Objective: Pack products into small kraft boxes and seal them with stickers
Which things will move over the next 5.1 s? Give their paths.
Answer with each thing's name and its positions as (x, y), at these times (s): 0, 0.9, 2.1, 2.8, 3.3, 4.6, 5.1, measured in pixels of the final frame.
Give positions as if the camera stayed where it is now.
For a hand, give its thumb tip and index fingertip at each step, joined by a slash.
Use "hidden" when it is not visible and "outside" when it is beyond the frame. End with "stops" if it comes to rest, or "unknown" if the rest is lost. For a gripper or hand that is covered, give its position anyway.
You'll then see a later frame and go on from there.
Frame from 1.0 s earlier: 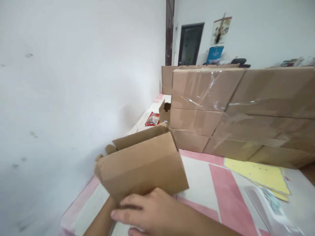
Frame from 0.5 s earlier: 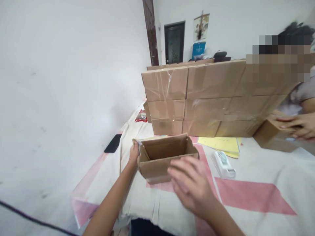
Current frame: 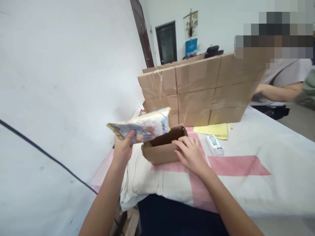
small kraft box: (165, 147) (171, 148) (173, 148) (172, 148) (172, 147) (174, 147) (170, 144)
left hand: (135, 129)/(133, 124) (155, 144)/(155, 136) (169, 155)/(167, 139) (168, 154)/(166, 139) (169, 154)/(166, 138) (172, 153)/(170, 141) (176, 171)/(179, 173)
right hand: (178, 149)/(171, 143) (188, 147)/(188, 137) (215, 138)/(216, 140) (217, 151)/(223, 155) (217, 151)/(216, 156) (209, 159)/(209, 169) (182, 173)/(177, 171)

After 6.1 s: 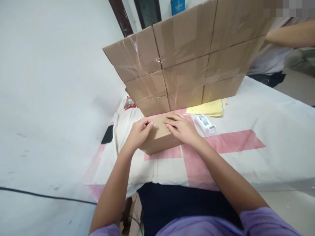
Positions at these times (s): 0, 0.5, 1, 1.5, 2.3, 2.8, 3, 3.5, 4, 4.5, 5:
small kraft box: (160, 134) (160, 133) (159, 133) (157, 130) (147, 128) (148, 129) (148, 129) (149, 129) (147, 125) (149, 127) (149, 127)
blue-edged white sticker: hidden hidden hidden (130, 98) (135, 98) (134, 98) (133, 98) (133, 98) (138, 104) (157, 123) (172, 114)
left hand: (152, 123)/(153, 128) (157, 127)/(154, 129) (156, 124)/(146, 123) (134, 110)/(134, 112) (138, 98)/(137, 99) (137, 99)/(134, 99) (135, 99)/(135, 99) (135, 99)/(136, 99) (122, 103)/(123, 106) (155, 131)/(155, 134) (140, 129)/(140, 129)
right hand: (167, 124)/(162, 123) (168, 124)/(163, 124) (169, 125)/(163, 124) (169, 125)/(163, 122) (160, 122)/(152, 118) (161, 124)/(153, 119) (160, 123)/(153, 120) (159, 123)/(153, 120) (159, 124)/(153, 118) (159, 128)/(157, 125) (168, 119)/(165, 119)

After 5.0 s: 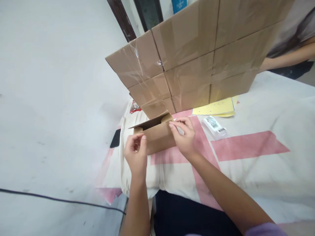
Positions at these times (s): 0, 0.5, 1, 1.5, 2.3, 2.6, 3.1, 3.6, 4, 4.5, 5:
blue-edged white sticker: (175, 121) (177, 123) (181, 114) (179, 114) (179, 115) (180, 118) (182, 123) (181, 118) (177, 120) stops
left hand: (143, 137)/(144, 136) (147, 134)/(141, 123) (153, 138)/(150, 126) (146, 133)/(145, 122) (157, 137)/(155, 131) (158, 141)/(154, 131) (155, 142)/(155, 129) stops
right hand: (172, 124)/(168, 124) (178, 119)/(179, 126) (176, 119)/(178, 115) (173, 125)/(177, 111) (173, 126)/(176, 113) (180, 117)/(180, 120) (182, 122)/(179, 118) (179, 125)/(180, 113) (177, 124)/(176, 112) stops

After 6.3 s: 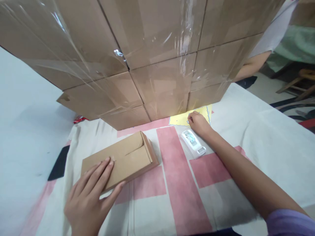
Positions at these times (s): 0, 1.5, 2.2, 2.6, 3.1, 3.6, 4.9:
blue-edged white sticker: hidden (156, 144) (153, 142) (152, 146) (152, 147) (150, 146) (148, 145)
right hand: (190, 121)/(188, 121) (155, 144)/(153, 144) (153, 143)/(155, 141) (150, 146)/(153, 146) (148, 148)/(152, 147) (151, 150)/(146, 150) (158, 150)/(150, 147)

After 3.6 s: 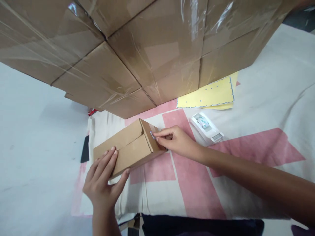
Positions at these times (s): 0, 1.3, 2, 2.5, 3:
small kraft box: (129, 147) (129, 147) (127, 147) (125, 146) (123, 150)
blue-edged white sticker: (166, 147) (166, 147) (186, 118) (200, 98) (202, 100)
right hand: (154, 140)/(149, 140) (164, 138)/(155, 135) (169, 144)/(168, 148) (204, 93)/(206, 98) unknown

